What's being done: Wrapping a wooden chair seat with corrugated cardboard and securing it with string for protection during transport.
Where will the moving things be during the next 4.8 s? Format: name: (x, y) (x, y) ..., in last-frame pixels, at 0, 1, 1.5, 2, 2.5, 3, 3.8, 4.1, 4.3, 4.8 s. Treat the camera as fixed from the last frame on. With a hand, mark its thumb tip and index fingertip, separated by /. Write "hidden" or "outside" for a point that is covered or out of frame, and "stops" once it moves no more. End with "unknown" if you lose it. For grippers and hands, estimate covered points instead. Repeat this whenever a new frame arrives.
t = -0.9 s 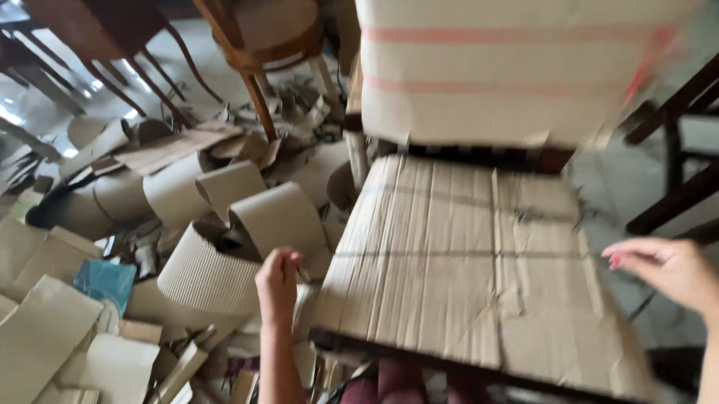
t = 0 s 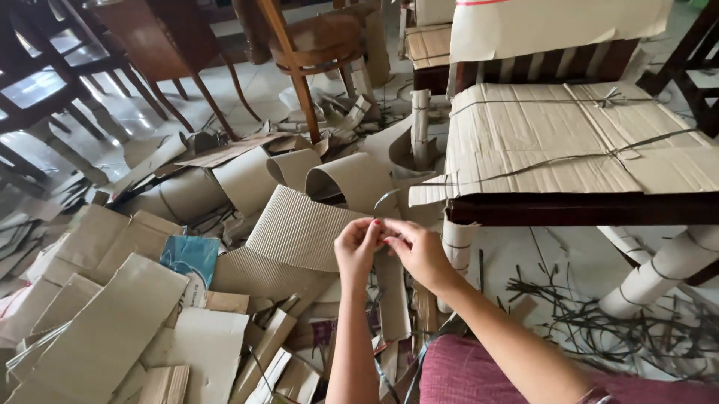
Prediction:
long dark grey plastic string: (550, 163) (565, 169) (538, 154) (542, 157) (545, 160) (538, 165) (532, 154) (533, 154) (527, 153) (534, 152)
left hand: (375, 220)/(377, 219) (361, 160)/(362, 169) (340, 190)/(355, 191) (390, 247)/(406, 241) (407, 258)/(414, 261) (432, 282)/(433, 289) (567, 241)/(555, 234) (578, 236)/(575, 241) (577, 236)/(574, 239) (562, 242)/(563, 242)
right hand: (389, 238)/(384, 221) (429, 274)/(421, 254) (485, 359)/(474, 355) (478, 368)/(465, 364) (484, 272)/(484, 263) (515, 260)/(509, 257) (609, 255)/(605, 251) (624, 294)/(630, 273) (661, 314)/(678, 298) (605, 249)/(594, 247)

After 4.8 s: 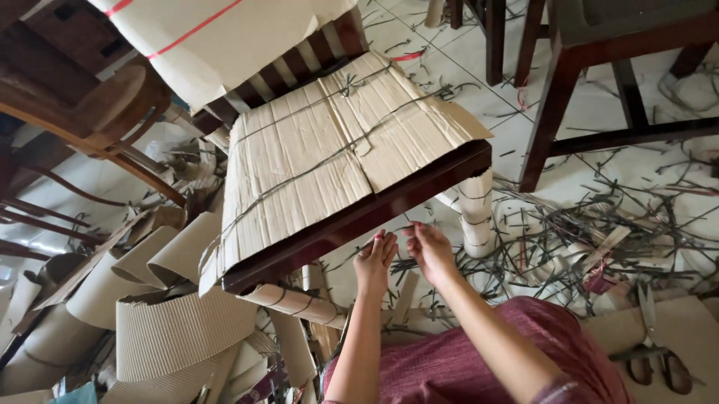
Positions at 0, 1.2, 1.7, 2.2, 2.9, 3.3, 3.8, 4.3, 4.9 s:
long dark grey plastic string: (315, 166) (301, 176) (308, 168) (317, 163) (300, 169) (308, 176) (307, 177) (279, 180) (296, 174)
left hand: (379, 238)/(385, 234) (360, 183)/(354, 161) (389, 156)/(373, 139) (417, 137)/(404, 114) (394, 344)/(404, 339) (385, 355)/(393, 351) (373, 346)/(364, 326) (380, 340)/(382, 341) (374, 335)/(380, 345)
right hand: (416, 226)/(410, 227) (442, 209)/(438, 207) (473, 234)/(468, 228) (511, 267)/(507, 261) (485, 274)/(481, 270) (380, 284)/(380, 263) (387, 304)/(373, 289) (447, 304)/(444, 295) (457, 270)/(458, 270)

